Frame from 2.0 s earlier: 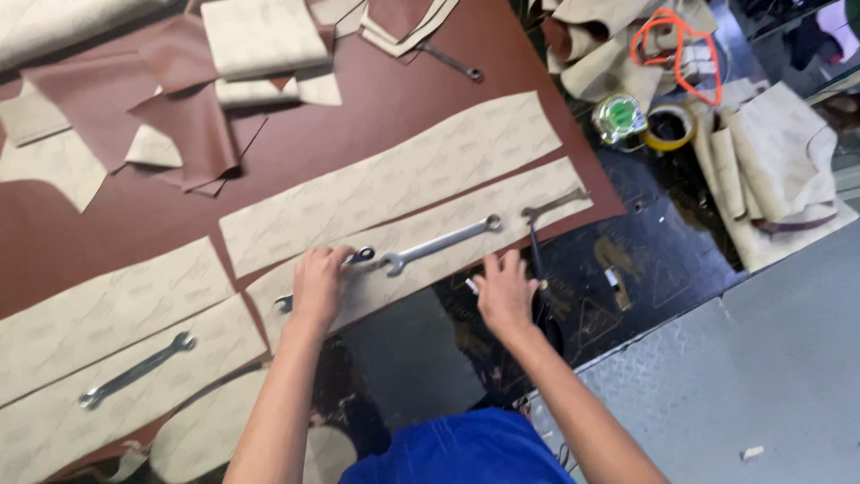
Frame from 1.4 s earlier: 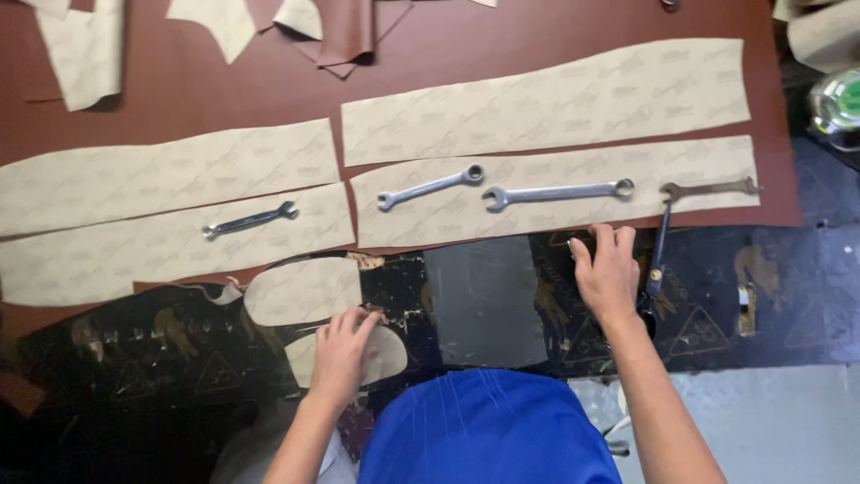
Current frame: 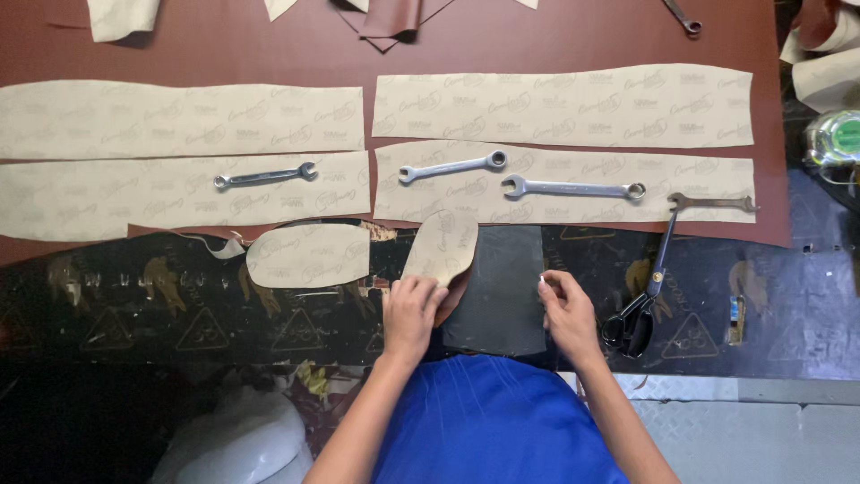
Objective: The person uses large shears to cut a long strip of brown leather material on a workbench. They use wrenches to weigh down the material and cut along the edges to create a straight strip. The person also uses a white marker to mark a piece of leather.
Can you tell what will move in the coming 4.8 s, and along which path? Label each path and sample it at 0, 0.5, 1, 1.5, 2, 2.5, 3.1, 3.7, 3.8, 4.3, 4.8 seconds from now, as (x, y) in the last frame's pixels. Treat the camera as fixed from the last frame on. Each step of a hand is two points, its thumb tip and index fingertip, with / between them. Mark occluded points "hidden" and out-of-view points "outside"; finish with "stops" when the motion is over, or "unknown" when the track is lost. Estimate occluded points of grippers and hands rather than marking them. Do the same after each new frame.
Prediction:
small white marker: (543, 281) (519, 278) (474, 291) (501, 302) (461, 301) (456, 301) (509, 269) (408, 273) (394, 278) (480, 312) (469, 297)
oval brown leather piece with beige backing: (441, 251) (381, 236) (381, 236) (381, 236) (381, 236) (381, 236) (381, 236) (399, 237) hidden hidden hidden
oval brown leather piece with beige backing: (454, 289) (460, 270) (458, 253) (450, 230) (452, 241) (452, 241) (452, 241) (416, 232) (411, 238) (464, 40) outside
oval brown leather piece with beige backing: (309, 255) (309, 255) (309, 255) (309, 255) (309, 255) (309, 255) (309, 255) (309, 255) (309, 255) (309, 255) (331, 236)
left hand: (442, 293)/(435, 288) (332, 289)/(326, 278) (433, 297)/(447, 267) (477, 297)/(489, 247) (450, 314)/(474, 261) (445, 317)/(469, 263) (369, 226)/(361, 202) (398, 242)/(400, 244) (399, 240)/(404, 238) (422, 47)/(414, 24) (356, 252)/(339, 220)
right hand: (542, 287)/(541, 279) (515, 287)/(514, 279) (473, 298)/(476, 289) (500, 308)/(504, 302) (463, 307)/(466, 302) (458, 307)/(459, 304) (493, 272)/(498, 265) (395, 270)/(403, 262) (378, 279)/(388, 268) (467, 302)/(472, 302) (471, 284)/(464, 272)

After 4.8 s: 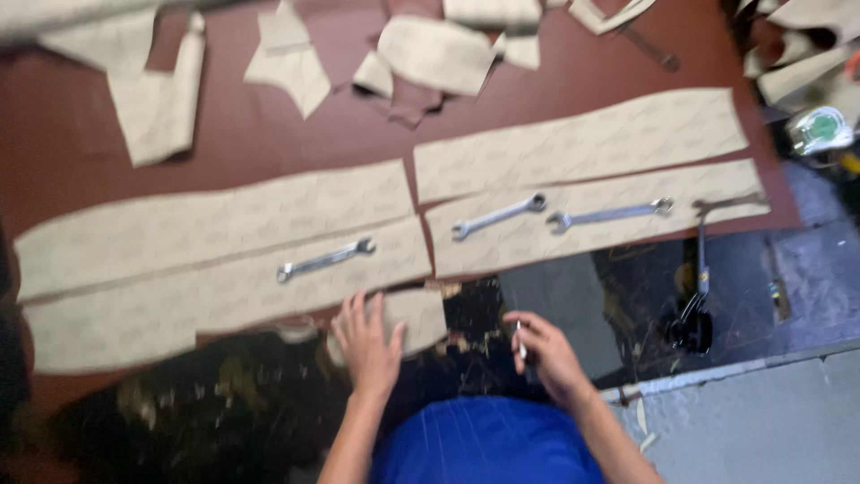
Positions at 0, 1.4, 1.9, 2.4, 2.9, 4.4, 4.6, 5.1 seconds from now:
small white marker: (520, 343) hidden hidden hidden hidden (478, 342) (470, 351) (470, 360)
oval brown leather piece with beige backing: (400, 323) (443, 338) (440, 341) (419, 389) (424, 408) (381, 360) stops
oval brown leather piece with beige backing: hidden (458, 313) (451, 312) (447, 338) (444, 328) (438, 323) stops
left hand: (402, 325)/(378, 298) (481, 339)/(471, 339) (476, 317)/(450, 329) (416, 403)/(408, 401) (439, 430)/(385, 431) (477, 361)/(425, 330) (482, 363)/(428, 331) (485, 364)/(430, 330)
right hand: (520, 330)/(508, 319) (481, 311)/(478, 307) (481, 320)/(480, 319) (477, 333)/(466, 302) (479, 323)/(471, 298) (490, 342)/(479, 341) (481, 346)/(464, 349) (480, 356)/(473, 360)

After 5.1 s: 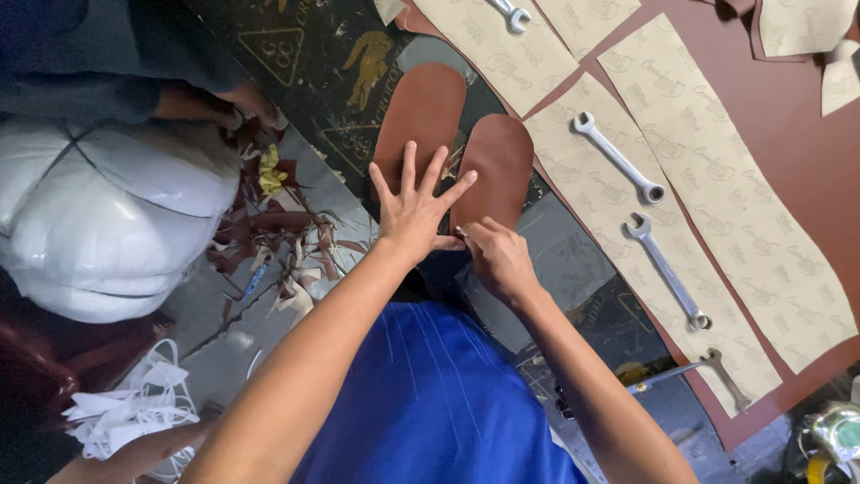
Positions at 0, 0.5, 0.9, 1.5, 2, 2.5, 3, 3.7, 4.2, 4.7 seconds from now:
large black shears: (637, 387) (637, 387) (637, 387) (637, 387) (637, 387) (637, 387) (610, 418) (747, 367) (750, 308) (742, 305)
small white marker: (461, 231) (504, 219) (543, 207) (612, 187) (674, 254) (576, 331) outside outside outside outside
oval brown leather piece with beige backing: (419, 128) (419, 128) (419, 128) (457, 140) (651, 80) outside stops
oval brown leather piece with beige backing: (493, 175) (493, 175) (493, 175) (521, 174) (637, 129) outside stops
left hand: (459, 249)/(476, 173) (460, 255)/(474, 180) (466, 221)/(458, 151) (456, 139)/(450, 133) (647, 117)/(654, 91) (579, 163)/(588, 158) (531, 279)/(546, 281) (567, 326)/(588, 320) (539, 273)/(554, 253) (472, 229)/(474, 190)
right hand: (470, 241)/(462, 234) (489, 220)/(482, 210) (541, 212)/(540, 198) (533, 202)/(542, 205) (546, 252)/(552, 259) (508, 302)/(522, 289) (559, 401)/(577, 418) (734, 365)/(750, 372) (792, 324)/(812, 322) (752, 376)/(778, 369)

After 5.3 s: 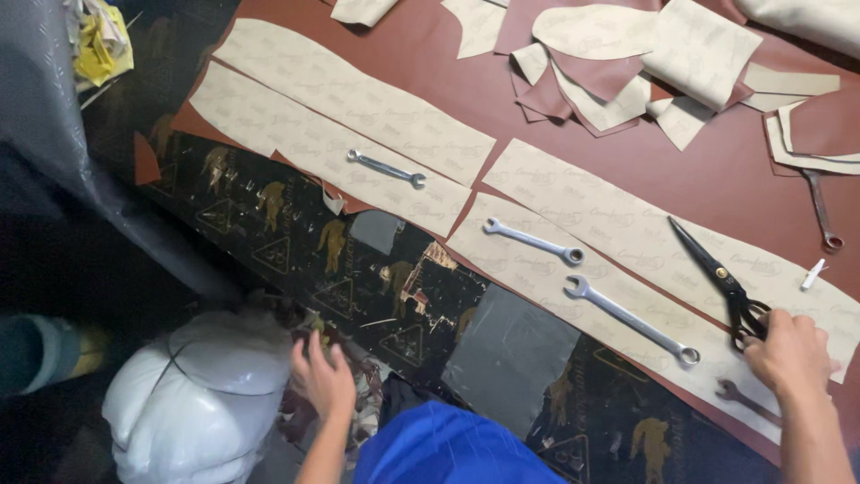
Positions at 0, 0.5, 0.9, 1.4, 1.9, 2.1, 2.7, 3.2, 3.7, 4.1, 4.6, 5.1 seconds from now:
large black shears: (726, 278) (746, 322) (596, 320) (511, 349) (473, 334) (463, 335) (468, 339) (508, 320) (498, 297) (445, 307) (431, 318) (443, 320)
thin leather offcut strip: (332, 202) (356, 219) (371, 256) (354, 251) stops
left hand: (338, 346)/(314, 329) (373, 243)/(375, 224) (324, 291)/(322, 286) (161, 223)/(158, 211) (275, 252)/(280, 237) (268, 236)/(274, 220) (418, 175)/(430, 156) (358, 220)/(361, 204) (296, 220)/(296, 201) (302, 198)/(306, 182) (424, 205)/(444, 195) (419, 202)/(433, 192)
right hand: (746, 342)/(765, 322) (726, 347)/(732, 350) (576, 343)/(581, 344) (487, 375)/(490, 362) (455, 384)/(448, 368) (442, 380)/(442, 363) (439, 378)/(442, 361) (485, 353)/(487, 338) (486, 328)/(483, 314) (429, 342)/(423, 328) (406, 354)/(406, 340) (421, 355)/(421, 343)

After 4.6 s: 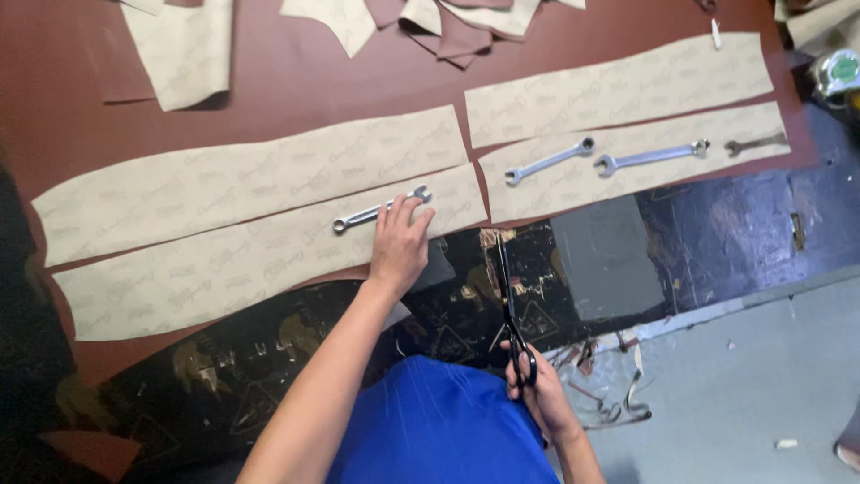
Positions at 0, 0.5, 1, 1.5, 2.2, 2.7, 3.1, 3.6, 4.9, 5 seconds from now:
large black shears: (511, 312) (517, 305) (513, 288) (508, 283) (501, 270) (498, 259) (494, 247) (506, 266) (572, 219) (567, 218)
left hand: (421, 233)/(431, 210) (410, 234)/(415, 216) (457, 222)/(452, 195) (454, 222)/(450, 194) (454, 223)/(451, 195) (452, 221)/(449, 193) (454, 223)/(451, 194) (454, 225)/(449, 194) (507, 252)/(500, 247) (506, 246)/(503, 243)
right hand: (522, 356)/(503, 346) (533, 345)/(514, 336) (531, 325)/(512, 318) (525, 322)/(507, 314) (516, 309)/(501, 302) (511, 297)/(498, 289) (508, 284)/(495, 280) (525, 305)/(508, 300) (625, 192)/(602, 209) (617, 196)/(598, 208)

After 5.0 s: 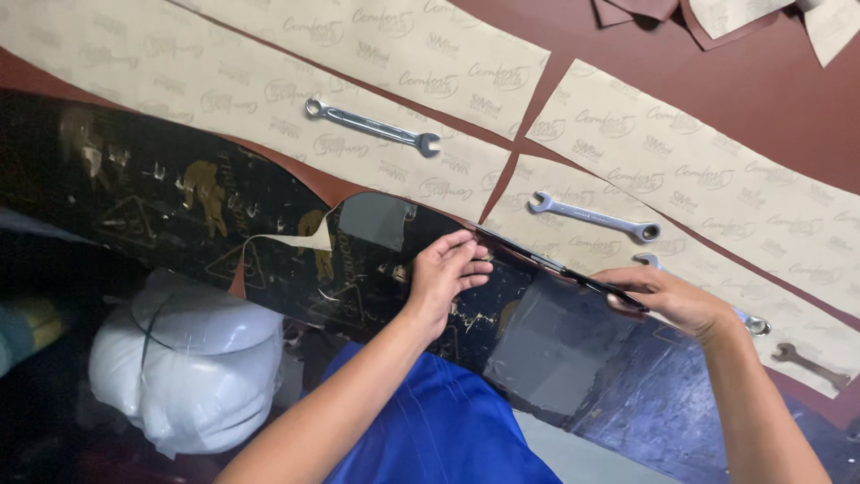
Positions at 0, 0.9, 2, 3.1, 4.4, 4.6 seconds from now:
large black shears: (554, 266) (546, 263) (507, 245) (466, 241) (424, 219) (416, 213)
thin leather offcut strip: (318, 238) (313, 229) (305, 228) (298, 255) (314, 243) (311, 236)
left hand: (470, 245)/(474, 237) (467, 238)/(470, 244) (470, 252)/(474, 258) (473, 305)/(474, 309) (465, 338)/(468, 342) (455, 344)/(457, 343)
right hand: (614, 298)/(589, 283) (607, 293)/(580, 271) (569, 281)/(541, 264) (529, 273)/(507, 255) (470, 253)/(460, 241) (457, 250)/(447, 239)

